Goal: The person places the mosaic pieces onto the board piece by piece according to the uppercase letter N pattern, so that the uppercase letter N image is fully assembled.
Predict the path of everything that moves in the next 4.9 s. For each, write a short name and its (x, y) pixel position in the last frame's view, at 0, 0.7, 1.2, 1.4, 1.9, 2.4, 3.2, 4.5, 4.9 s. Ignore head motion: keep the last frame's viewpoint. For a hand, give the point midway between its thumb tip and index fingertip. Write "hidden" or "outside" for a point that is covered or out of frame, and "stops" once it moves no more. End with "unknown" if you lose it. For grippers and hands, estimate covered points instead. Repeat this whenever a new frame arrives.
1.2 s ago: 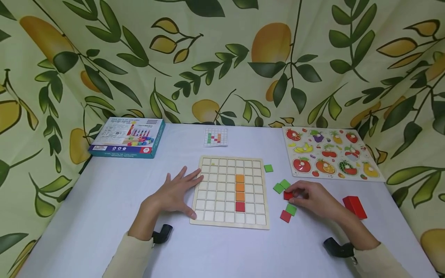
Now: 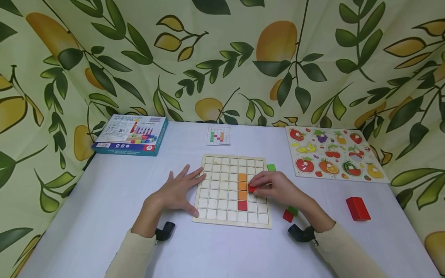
red square tile: (252, 188) (234, 195) stops
red square tile: (288, 216) (288, 216) (288, 216) (288, 216) (288, 216) (288, 216) (288, 216) (290, 212) (291, 207)
right hand: (253, 192) (234, 199) (234, 200) (233, 201) (234, 203) (270, 207) (285, 216) (289, 217) (290, 213)

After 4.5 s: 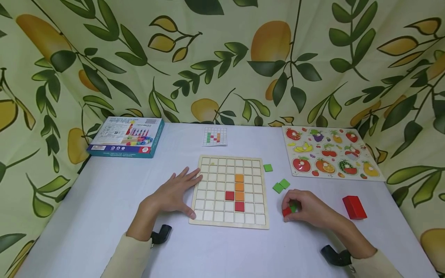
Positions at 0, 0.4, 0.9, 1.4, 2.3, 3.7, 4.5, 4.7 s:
red square tile: (286, 212) (288, 207) (279, 194) (258, 186) (225, 185) (220, 187) stops
right hand: (286, 217) (287, 213) (279, 199) (257, 190) (223, 188) (220, 191) (233, 179) (241, 177)

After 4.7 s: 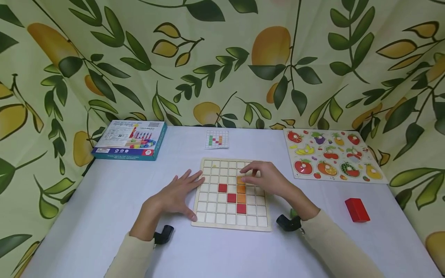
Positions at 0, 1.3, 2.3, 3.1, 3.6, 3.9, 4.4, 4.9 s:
green square tile: (270, 170) (270, 170) (272, 169) (243, 172) (220, 177) (215, 179) stops
right hand: (243, 179) (272, 171) (274, 172) (246, 175) (221, 179) (215, 181) stops

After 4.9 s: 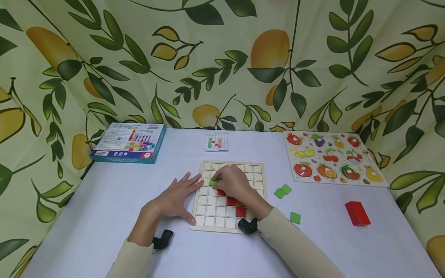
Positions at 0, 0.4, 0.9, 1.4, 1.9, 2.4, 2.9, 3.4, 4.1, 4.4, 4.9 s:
green square tile: (280, 193) (280, 193) (280, 193) (280, 193) (280, 193) (280, 193) (279, 193) (279, 194) (279, 188) (273, 185) (251, 185)
right hand: (214, 185) (214, 186) (213, 185) (217, 184) (250, 182) (277, 193) (280, 196) (281, 198) (279, 191) (271, 189) (251, 188)

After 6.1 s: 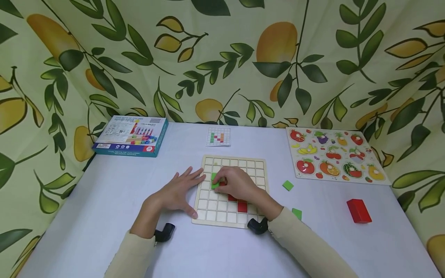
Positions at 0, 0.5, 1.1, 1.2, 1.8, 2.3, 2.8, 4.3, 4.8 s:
right hand: (215, 190) (214, 191) (214, 192) (214, 192) (223, 181) (254, 175) (284, 181) (290, 192) (287, 189)

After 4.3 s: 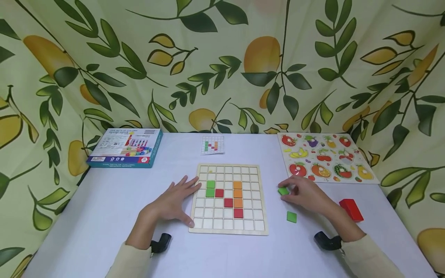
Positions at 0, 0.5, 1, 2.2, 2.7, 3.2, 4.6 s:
green square tile: (283, 191) (274, 191) (274, 191) (232, 196) (212, 201) stops
right hand: (283, 194) (280, 192) (276, 194) (232, 200) (213, 205) stops

